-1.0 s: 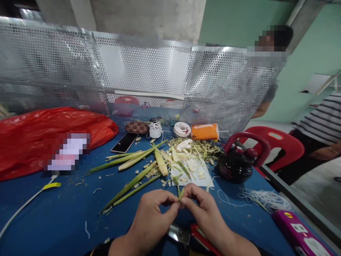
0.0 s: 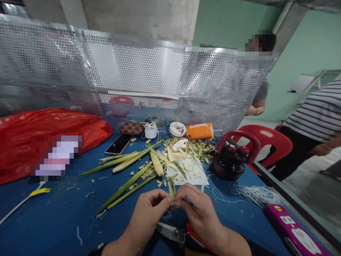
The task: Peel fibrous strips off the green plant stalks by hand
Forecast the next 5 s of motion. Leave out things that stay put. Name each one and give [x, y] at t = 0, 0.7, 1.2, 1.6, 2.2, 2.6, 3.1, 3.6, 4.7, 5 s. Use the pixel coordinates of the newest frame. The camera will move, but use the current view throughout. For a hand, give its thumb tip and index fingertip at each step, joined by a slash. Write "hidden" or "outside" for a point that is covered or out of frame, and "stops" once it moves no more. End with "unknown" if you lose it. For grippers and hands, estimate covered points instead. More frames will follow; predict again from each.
left hand: [173, 197]/[171, 205] [172, 204]/[175, 206] [174, 202]/[173, 207] [176, 198]/[173, 208] [172, 202]/[175, 212] [174, 206]/[178, 211] [173, 199]/[172, 208] [176, 196]/[173, 208] [174, 196]/[173, 207] [176, 200]/[174, 208]
right hand: [179, 198]/[177, 209] [176, 199]/[180, 201] [180, 200]/[174, 207] [180, 201]/[173, 209] [178, 201]/[177, 197] [177, 202]/[180, 206] [180, 199]/[176, 203] [181, 199]/[177, 209] [179, 201]/[177, 202] [182, 201]/[175, 208]

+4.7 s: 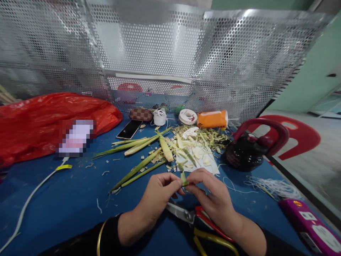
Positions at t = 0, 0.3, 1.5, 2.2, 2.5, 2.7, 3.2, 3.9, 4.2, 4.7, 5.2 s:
small green stalk piece: [184, 181] [184, 182] [186, 181] [184, 181] [185, 180] [185, 181] [186, 182] [186, 182] [186, 183] [197, 164] [188, 171]
left hand: [184, 181]/[183, 190] [186, 184]/[184, 192] [183, 192]/[188, 194] [187, 185]/[186, 190] [187, 186]/[188, 189] [185, 187]/[189, 187] [186, 186]/[188, 190] [183, 185]/[187, 192] [186, 186]/[187, 193] [179, 167]/[177, 161] [185, 163]/[186, 163]
right hand: [189, 185]/[187, 186] [192, 185]/[185, 191] [187, 187]/[192, 190] [192, 185]/[187, 189] [190, 183]/[189, 191] [190, 183]/[189, 181] [190, 182]/[189, 189] [185, 185]/[186, 185] [188, 185]/[190, 188] [200, 162]/[201, 168] [197, 174]/[195, 178]

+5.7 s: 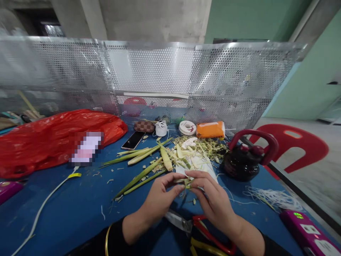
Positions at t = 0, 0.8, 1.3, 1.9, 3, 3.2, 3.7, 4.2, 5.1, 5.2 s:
small green stalk piece: [187, 183] [183, 177] [185, 185] [185, 189] [187, 192] [187, 192] [184, 187] [185, 185] [189, 188] [189, 188]
left hand: [186, 186]/[187, 179] [181, 177]/[181, 175] [181, 176]/[187, 180] [187, 186]/[187, 187] [190, 191]/[191, 190] [189, 188]/[191, 191] [185, 183]/[187, 189] [188, 191]/[191, 195] [193, 196]/[191, 193] [193, 191]/[191, 192]
right hand: [195, 187]/[191, 190] [201, 177]/[200, 181] [194, 180]/[195, 184] [192, 184]/[193, 189] [192, 187]/[187, 189] [190, 187]/[188, 190] [193, 191]/[185, 191] [191, 189]/[189, 193] [192, 184]/[196, 178] [192, 185]/[196, 179]

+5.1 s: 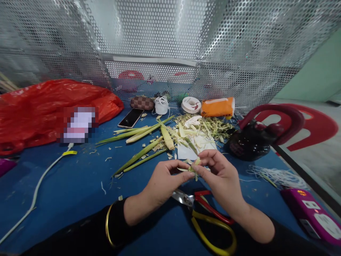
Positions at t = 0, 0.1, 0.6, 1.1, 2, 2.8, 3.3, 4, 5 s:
small green stalk piece: [192, 168] [192, 168] [192, 171] [192, 172] [191, 174] [185, 178] [186, 173] [187, 173] [186, 180]
left hand: [196, 175]/[193, 172] [196, 171]/[194, 171] [193, 172]/[188, 172] [192, 169]/[190, 172] [194, 168]/[191, 170] [189, 169]/[187, 173] [192, 170]/[187, 171] stops
right hand: [195, 164]/[200, 158] [195, 165]/[201, 159] [193, 168]/[197, 162] [194, 166]/[195, 165] [195, 167]/[196, 168] [195, 171]/[188, 171] [194, 167]/[193, 174] [193, 170]/[193, 176] [195, 170]/[190, 175]

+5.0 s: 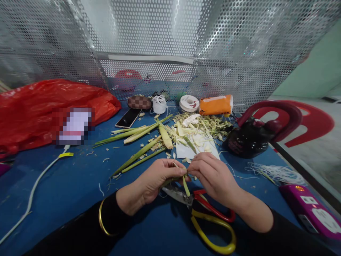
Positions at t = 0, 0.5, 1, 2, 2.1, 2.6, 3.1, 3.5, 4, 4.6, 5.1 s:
small green stalk piece: [185, 179] [186, 176] [183, 176] [185, 177] [184, 177] [181, 171] [180, 171] [181, 170] [182, 168] [180, 164] [180, 164]
thin white string: [240, 178] [240, 178] [240, 178] [240, 178] [240, 178] [240, 178] [228, 169] [225, 164] [208, 169] [203, 168] [187, 161]
left hand: [191, 172]/[186, 174] [192, 176]/[187, 175] [186, 172]/[186, 173] [191, 177]/[187, 175] [191, 176]/[188, 176] [185, 169]/[183, 170] [185, 167]/[182, 168] [185, 165]/[182, 166] [187, 165]/[183, 166] [183, 159]/[180, 161] [184, 162]/[182, 162]
right hand: [193, 169]/[189, 174] [190, 171]/[193, 178] [192, 170]/[182, 161] [186, 170]/[192, 177] [185, 171]/[192, 177] [197, 159]/[196, 167] [231, 163]/[231, 165] [227, 162]/[227, 166] [196, 149]/[199, 147] [190, 145]/[187, 149] [180, 155]/[184, 160]

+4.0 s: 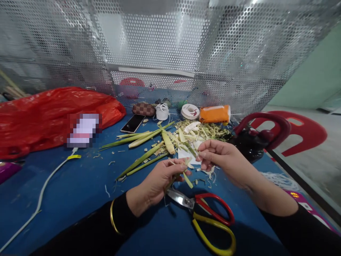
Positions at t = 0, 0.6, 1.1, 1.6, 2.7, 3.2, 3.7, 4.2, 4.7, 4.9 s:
small green stalk piece: [185, 171] [183, 168] [183, 168] [183, 167] [178, 163] [178, 163] [177, 162] [186, 172] [183, 166] [183, 166]
thin white string: [209, 169] [206, 171] [190, 166] [188, 165] [180, 169] [180, 169] [180, 169] [183, 177] [183, 169] [182, 168]
left hand: [190, 168]/[186, 169] [186, 163]/[183, 165] [187, 166]/[184, 166] [186, 162]/[186, 162] [179, 158]/[178, 160] [179, 159]/[177, 160] [178, 158]/[176, 159] [187, 175]/[187, 175] [187, 165]/[185, 166] [186, 164]/[184, 160]
right hand: [198, 153]/[200, 152] [192, 150]/[190, 154] [183, 160]/[187, 164] [184, 157]/[188, 163] [184, 162]/[185, 168] [187, 159]/[186, 155] [186, 162]/[185, 166] [187, 161]/[185, 167] [183, 162]/[186, 165] [183, 162]/[186, 166]

